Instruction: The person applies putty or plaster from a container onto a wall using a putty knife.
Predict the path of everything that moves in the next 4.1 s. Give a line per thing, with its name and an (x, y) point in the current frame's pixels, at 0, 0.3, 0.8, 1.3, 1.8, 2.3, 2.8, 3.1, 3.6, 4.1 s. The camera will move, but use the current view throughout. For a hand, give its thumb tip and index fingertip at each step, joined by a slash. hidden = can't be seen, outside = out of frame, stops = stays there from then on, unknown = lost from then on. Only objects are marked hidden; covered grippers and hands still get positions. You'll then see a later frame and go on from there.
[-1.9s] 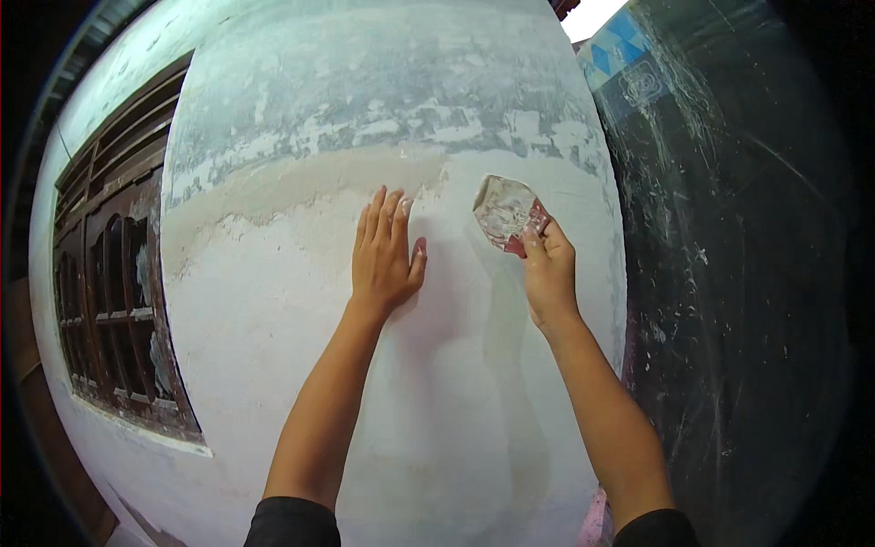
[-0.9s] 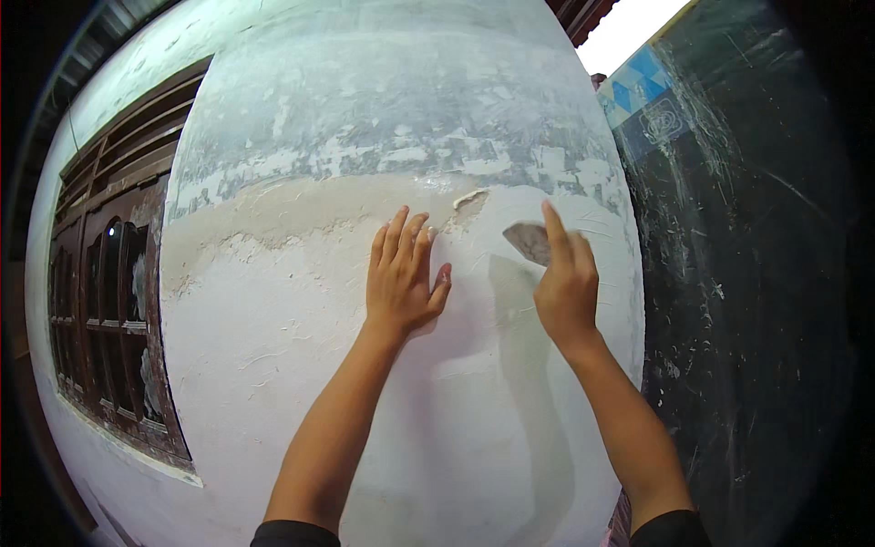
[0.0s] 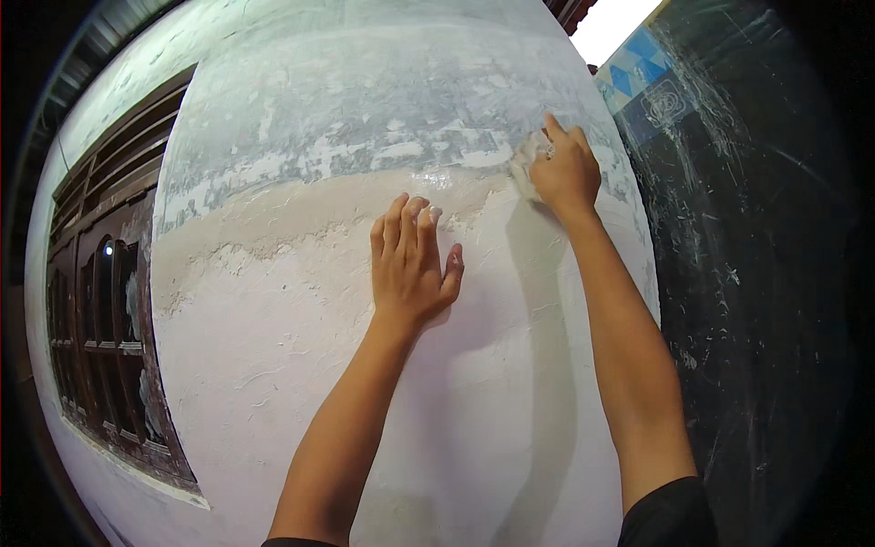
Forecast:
red putty knife coated in plaster: (532, 164) (528, 163) (450, 161) (399, 171) (372, 168) (382, 174) (394, 176) (540, 174) (534, 190) (507, 191)
left hand: (449, 249)/(438, 211) (449, 249)/(436, 211) (446, 249)/(429, 211) (402, 248)/(372, 206) (393, 244)/(355, 209) (389, 244)/(351, 212) (394, 243)/(362, 207) (401, 243)/(371, 206) (406, 243)/(378, 207) (411, 243)/(389, 206)
right hand: (530, 159)/(536, 120) (521, 157)/(530, 121) (481, 155)/(492, 114) (428, 160)/(431, 122) (400, 156)/(401, 119) (407, 151)/(409, 122) (426, 161)/(426, 123) (541, 164)/(547, 132) (540, 179)/(548, 143) (519, 180)/(525, 143)

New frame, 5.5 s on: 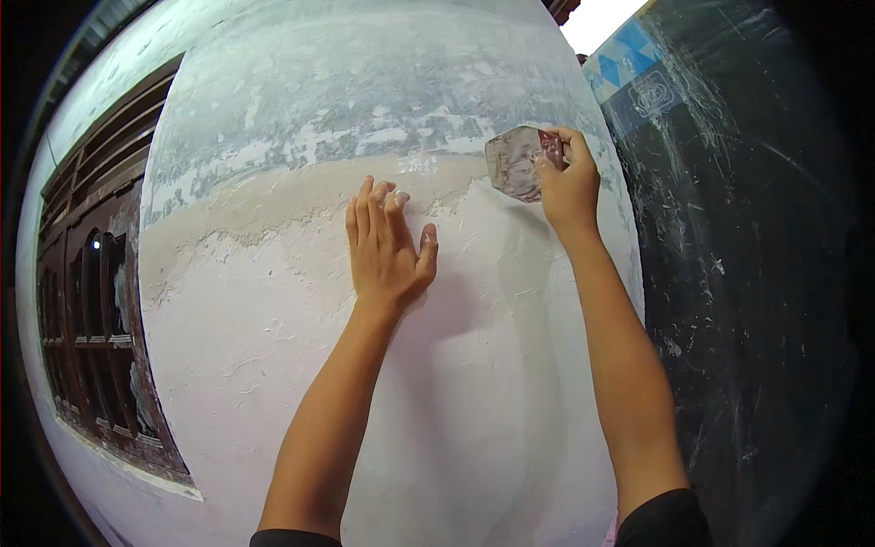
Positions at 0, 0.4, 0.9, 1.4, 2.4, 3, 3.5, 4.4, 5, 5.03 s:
red putty knife coated in plaster: (522, 163) (499, 179) (529, 212) (504, 165) (535, 166) (527, 167) (574, 218) (721, 395) (706, 417) (705, 423)
left hand: (423, 228)/(405, 196) (424, 229)/(405, 197) (424, 230)/(406, 197) (453, 233)/(442, 197) (450, 233)/(437, 199) (451, 238)/(440, 206) (501, 269)/(502, 245) (668, 420)/(669, 405) (641, 409)/(649, 389) (642, 412)/(650, 391)
right hand: (548, 159)/(552, 130) (523, 201)/(518, 188) (532, 238)/(529, 229) (530, 161)/(529, 119) (539, 156)/(543, 142) (542, 164)/(557, 142) (595, 218)/(604, 201) (730, 403)/(731, 389) (716, 424)/(719, 411) (715, 428)/(718, 416)

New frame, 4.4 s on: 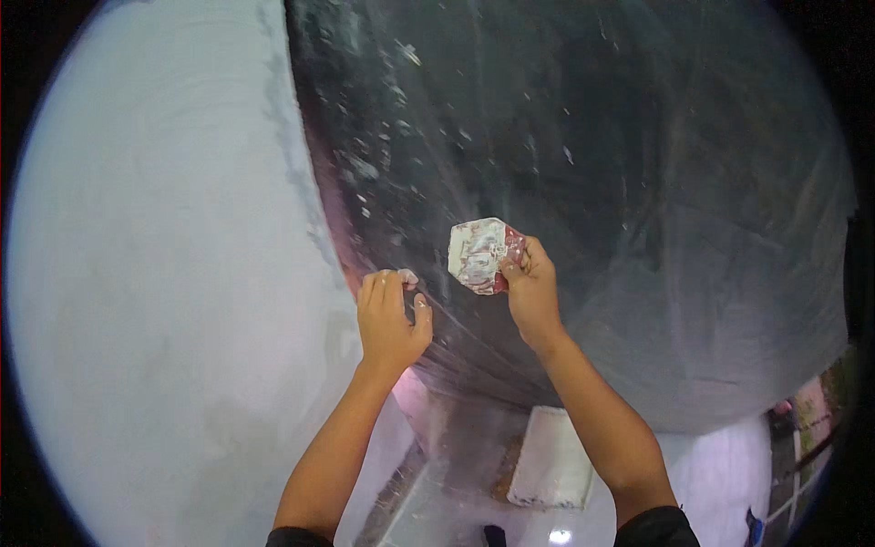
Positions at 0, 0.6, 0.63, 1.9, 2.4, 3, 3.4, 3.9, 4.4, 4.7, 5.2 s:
red putty knife coated in plaster: (484, 256) (477, 294) (477, 301) (477, 429) (479, 434) (462, 433) (459, 429) (446, 436) (470, 441) (483, 436) (465, 440)
white rectangular plaster tray: (552, 459) (552, 459) (552, 459) (552, 459) (474, 380) (475, 383) (476, 383) (478, 385) (483, 386) stops
left hand: (420, 308)/(412, 292) (374, 313)/(372, 282) (377, 317)/(375, 284) (415, 450)/(430, 469) (416, 444)/(437, 460) (416, 444)/(433, 453) stops
right hand: (501, 263)/(496, 245) (497, 301)/(492, 282) (498, 306)/(493, 288) (492, 436)/(482, 408) (497, 438)/(490, 412) (479, 434)/(468, 410) (475, 428)/(465, 405) (464, 431)/(447, 411) (486, 435)/(471, 414) (503, 435)/(491, 412) (484, 434)/(473, 414)

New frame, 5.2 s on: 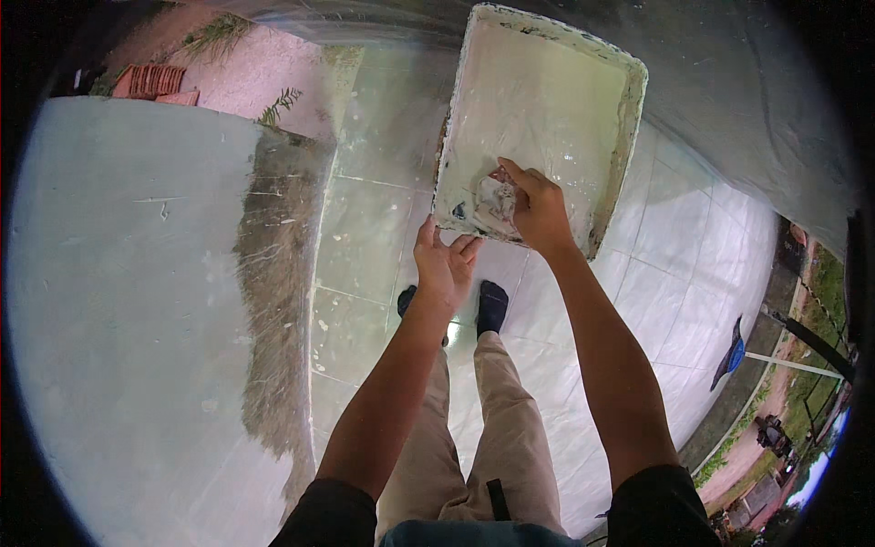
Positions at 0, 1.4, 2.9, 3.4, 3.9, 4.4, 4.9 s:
red putty knife coated in plaster: (496, 200) (490, 90) hidden hidden hidden hidden hidden
left hand: (427, 215)/(447, 208) (347, 116)/(304, 81) unknown
right hand: (524, 189)/(505, 158) (533, 93)/(526, 64) unknown

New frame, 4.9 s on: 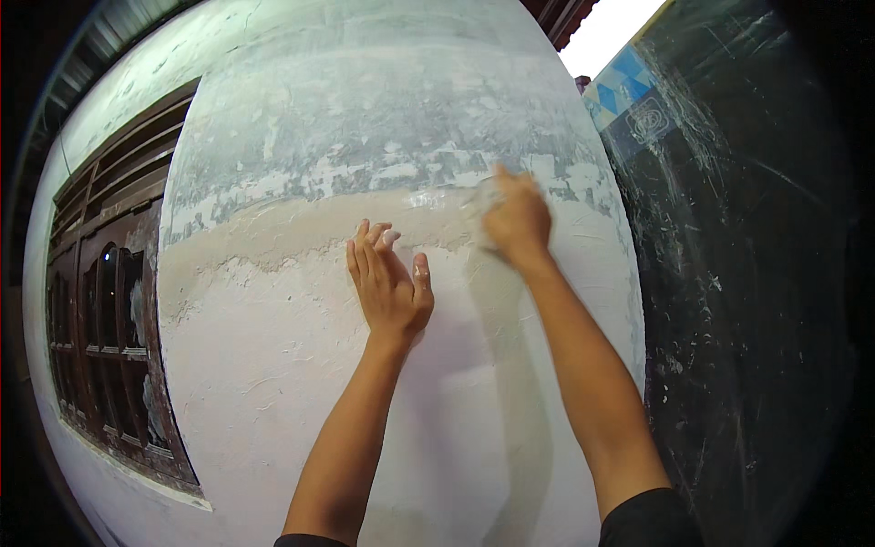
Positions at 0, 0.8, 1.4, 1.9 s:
red putty knife coated in plaster: (492, 212) (493, 195) (463, 209) (489, 229)
left hand: (419, 256)/(400, 234) (411, 257)/(385, 231) (396, 258)/(365, 234) (383, 260)/(349, 238)
right hand: (500, 206)/(503, 167) (497, 190)/(497, 152) (477, 197)/(482, 164) (497, 215)/(503, 183)

